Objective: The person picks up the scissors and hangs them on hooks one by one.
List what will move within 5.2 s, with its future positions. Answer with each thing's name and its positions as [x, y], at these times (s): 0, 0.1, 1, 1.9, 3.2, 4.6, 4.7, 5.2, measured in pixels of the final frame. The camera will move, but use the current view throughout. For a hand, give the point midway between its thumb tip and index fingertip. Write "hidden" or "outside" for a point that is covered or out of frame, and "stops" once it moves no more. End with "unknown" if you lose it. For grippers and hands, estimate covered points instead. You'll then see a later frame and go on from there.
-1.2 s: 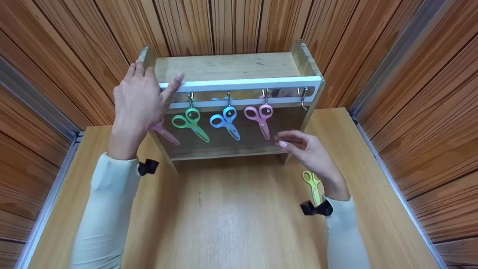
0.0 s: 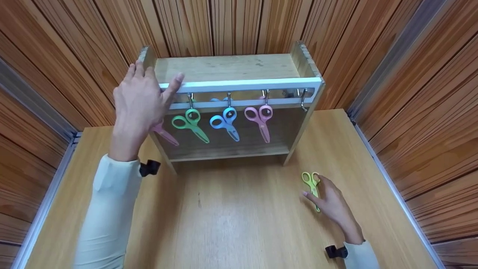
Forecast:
yellow scissors: [313, 186] [313, 186] [313, 186] [312, 185] [312, 183] [299, 167] [299, 165] [300, 152]
right hand: [314, 184] [314, 184] [317, 181] [319, 182] [320, 180] [296, 168] [295, 166] [296, 151]

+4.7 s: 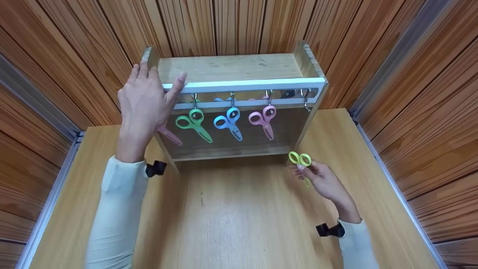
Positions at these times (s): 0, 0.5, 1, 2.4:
yellow scissors: [302, 165] [303, 152] [298, 138] [300, 120]
right hand: [298, 165] [299, 151] [294, 137] [297, 120]

